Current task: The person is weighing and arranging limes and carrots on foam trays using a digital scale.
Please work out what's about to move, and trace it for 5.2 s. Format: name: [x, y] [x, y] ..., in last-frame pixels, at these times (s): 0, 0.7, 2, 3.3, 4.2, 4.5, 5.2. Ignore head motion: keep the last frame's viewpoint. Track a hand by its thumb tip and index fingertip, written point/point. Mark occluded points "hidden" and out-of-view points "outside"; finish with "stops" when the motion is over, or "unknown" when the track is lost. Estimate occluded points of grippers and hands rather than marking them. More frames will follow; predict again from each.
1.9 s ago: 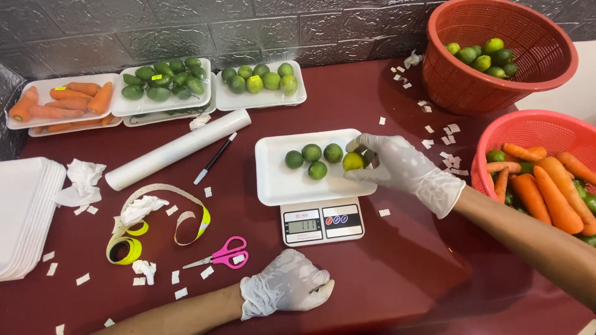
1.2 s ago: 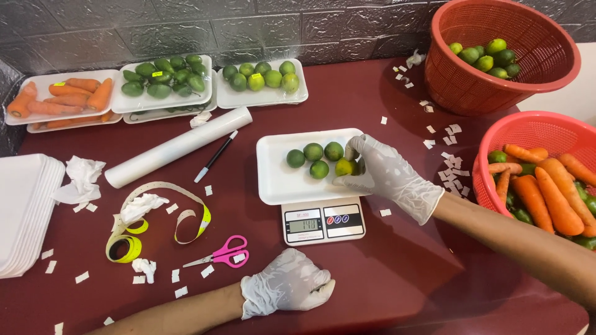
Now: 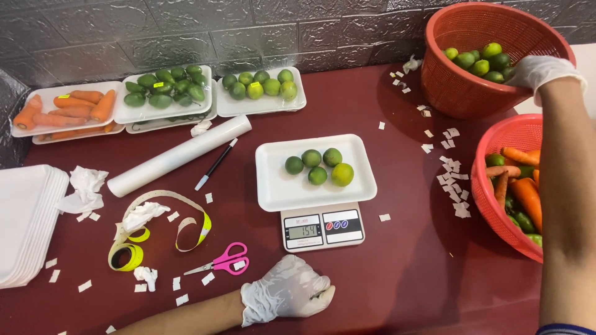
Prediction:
green lime: hidden hidden hidden hidden [427, 19] [307, 100] [272, 155]
right hand: [496, 84]/[520, 87] [493, 73]/[507, 66] [305, 180]/[289, 179] [460, 54]/[448, 64] [426, 27]/[422, 10] [310, 113]/[301, 91] [274, 155]/[265, 154]

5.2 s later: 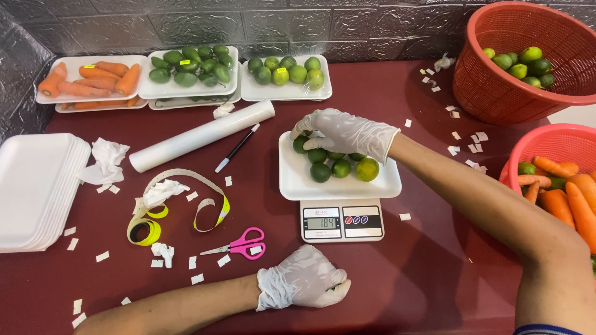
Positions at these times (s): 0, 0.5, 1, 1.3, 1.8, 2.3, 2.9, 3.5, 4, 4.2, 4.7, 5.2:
green lime: hidden hidden hidden hidden hidden hidden [483, 47] [373, 136] [373, 137] [381, 125] [533, 52] hidden
right hand: [306, 144]/[296, 143] [323, 122]/[309, 115] [511, 33]/[503, 22] [514, 82]/[513, 84] [519, 83]/[524, 97] [515, 72]/[522, 88] [479, 56]/[484, 34] [373, 140]/[370, 131] [372, 140]/[371, 131] [381, 126]/[378, 115] [529, 62]/[522, 45] [517, 76]/[516, 68]

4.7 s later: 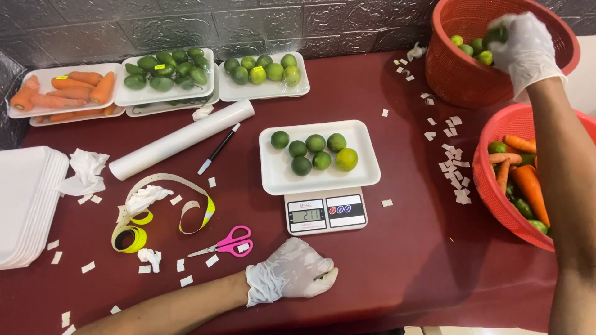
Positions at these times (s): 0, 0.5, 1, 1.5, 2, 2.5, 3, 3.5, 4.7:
dark green lime: hidden hidden hidden hidden hidden [360, 127] [356, 141] stops
right hand: [493, 46]/[486, 30] [484, 60]/[483, 52] [476, 58]/[476, 60] [477, 58]/[476, 60] [478, 54]/[479, 54] [360, 127]/[358, 117] [376, 95]/[374, 95] [479, 59]/[485, 74] [477, 65]/[487, 81]

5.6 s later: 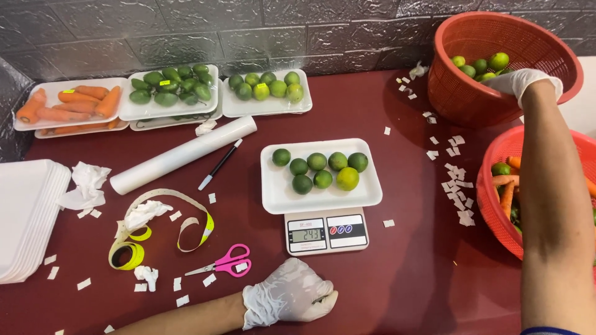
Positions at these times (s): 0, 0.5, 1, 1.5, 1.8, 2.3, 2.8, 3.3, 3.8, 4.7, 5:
green lime: hidden [499, 44] [308, 149] [276, 174] [275, 172] stops
green lime: hidden hidden hidden hidden hidden hidden hidden hidden [324, 126] [287, 190] [287, 190]
left hand: [332, 290]/[307, 298] [332, 289]/[307, 298] [331, 289]/[306, 297] [330, 290]/[307, 297] [330, 290]/[305, 298] [331, 288]/[306, 297] [335, 288]/[311, 297] [336, 288]/[310, 296] [334, 288]/[310, 296] [338, 287]/[314, 294] [292, 220]/[284, 215]
right hand: [477, 86]/[485, 98] [485, 49]/[490, 38] [310, 161]/[297, 144] [278, 183]/[271, 176] [279, 174]/[266, 157] [495, 45]/[484, 47] [484, 82]/[497, 94] [485, 70]/[489, 71] [327, 139]/[322, 116] [350, 149]/[342, 127] [381, 180]/[388, 149]

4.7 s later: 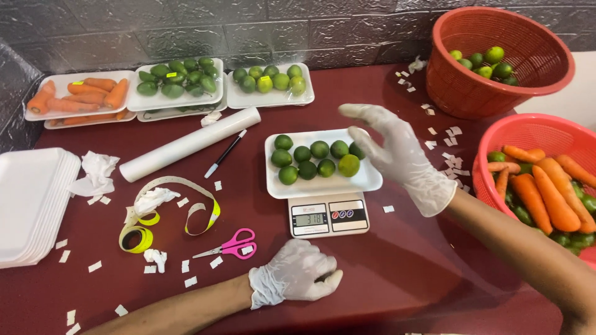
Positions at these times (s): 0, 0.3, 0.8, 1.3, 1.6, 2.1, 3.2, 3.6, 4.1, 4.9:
white foam tray: [322, 163] [322, 163] [317, 161] [298, 168] [281, 171] [259, 173] [299, 188] [308, 195] stops
white digital scale: [328, 203] [328, 203] [328, 203] [328, 203] [331, 202] [345, 152] [387, 91] stops
yellow lime: [348, 165] [348, 165] [343, 163] [319, 171] [308, 172] [276, 176] [314, 188] [334, 201] [331, 199] [329, 202]
dark green lime: [307, 170] [307, 170] [302, 168] [276, 175] [262, 179] [229, 185] [274, 195] [296, 206] hidden hidden
green lime: [283, 142] [283, 142] [281, 141] [263, 146] [247, 150] [219, 151] [261, 162] [291, 172] hidden hidden
dark green lime: [357, 150] [357, 150] [355, 148] [334, 157] [321, 155] [295, 159] [336, 175] [340, 184] hidden hidden
green lime: [281, 158] [281, 158] [278, 156] [255, 162] [239, 166] [211, 170] [256, 179] [284, 190] [287, 188] hidden
green lime: [288, 175] [288, 175] [282, 171] [256, 180] [241, 184] [207, 192] [253, 199] [276, 213] [297, 207] [300, 211]
small green lime: [302, 154] [302, 154] [298, 153] [274, 160] [260, 162] [231, 165] [277, 177] [303, 187] [303, 189] [300, 194]
small green lime: [319, 149] [319, 149] [315, 148] [292, 155] [279, 157] [251, 158] [296, 170] [308, 170] [304, 173] [303, 178]
small green lime: [339, 149] [339, 149] [335, 148] [313, 155] [302, 155] [274, 156] [317, 169] [325, 178] [320, 185] [318, 188]
small green lime: [326, 167] [326, 167] [323, 166] [296, 174] [284, 176] [250, 177] [293, 188] [315, 202] stops
left hand: [337, 268]/[315, 274] [294, 203]/[286, 198] [262, 148]/[277, 155] [241, 155]/[252, 158] [223, 161]/[236, 163] [197, 166]/[212, 170] [241, 171]/[257, 178] [271, 177]/[258, 166] [296, 191]/[293, 159] [294, 194]/[294, 164]
right hand: [349, 134]/[341, 113] [378, 167]/[385, 137] [368, 169]/[371, 150] [351, 184]/[355, 156] [331, 250]/[320, 227] [354, 197]/[338, 181] [351, 161]/[347, 132] [326, 224]/[322, 168] [312, 216]/[304, 164] [312, 227]/[302, 168]

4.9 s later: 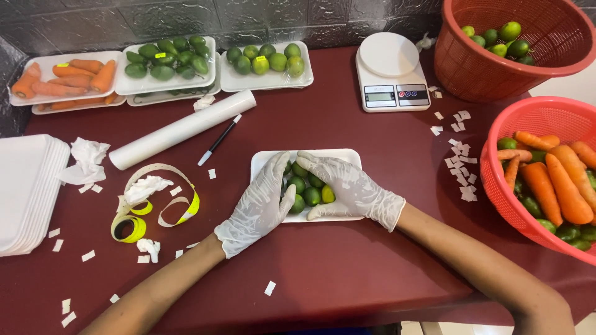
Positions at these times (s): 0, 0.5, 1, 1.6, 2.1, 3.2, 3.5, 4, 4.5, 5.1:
white foam tray: [306, 185] [306, 185] [306, 185] [308, 188] [315, 192] [363, 186] [380, 183] [409, 182] stops
yellow lime: [328, 194] [327, 192] [331, 196] [333, 190] [338, 168] [346, 146] [364, 143] [396, 141] [403, 141] [411, 150]
dark green lime: hidden hidden hidden [297, 204] [320, 207] [384, 184] [401, 181] [432, 181] [439, 182] hidden
green lime: hidden hidden [285, 168] [284, 170] [286, 189] [357, 213] [376, 209] [406, 207] [410, 207] [401, 200]
dark green lime: hidden hidden [338, 176] [343, 175] [333, 151] [326, 150] [343, 147] [375, 144] [382, 142] hidden
green lime: hidden hidden [278, 185] [273, 186] [290, 208] [381, 210] [399, 206] [429, 206] [434, 206] [420, 206]
green lime: [296, 204] [296, 205] [295, 204] [276, 206] [308, 222] [400, 198] [419, 195] [450, 196] [451, 198] hidden
small green lime: [297, 185] [296, 185] [297, 185] [292, 184] [304, 194] [367, 193] [385, 190] [414, 189] [420, 190] [409, 185]
small green lime: [300, 168] [300, 170] [302, 169] [303, 170] [303, 177] [347, 188] [366, 184] [395, 183] [401, 182] [396, 183]
small green lime: [316, 180] [316, 181] [319, 178] [322, 174] [319, 168] [345, 169] [362, 166] [392, 164] [399, 164] hidden
small green lime: [312, 196] [310, 197] [313, 197] [313, 195] [328, 190] [370, 170] [388, 168] [419, 167] [427, 167] hidden
left hand: [291, 186]/[290, 154] [295, 189]/[292, 156] [291, 183]/[290, 153] [270, 167]/[275, 155] [268, 184]/[267, 178] [340, 228]/[336, 216] [353, 227]/[354, 213] [383, 221]/[382, 209] [386, 149]/[396, 122] [404, 162]/[417, 140]
right hand: [309, 220]/[300, 158] [304, 207]/[296, 160] [319, 188]/[309, 144] [337, 224]/[349, 216] [362, 196]/[372, 188] [416, 205]/[409, 185] [433, 203]/[429, 185] [456, 202]/[454, 188] [415, 229]/[451, 177] [392, 218]/[416, 160]

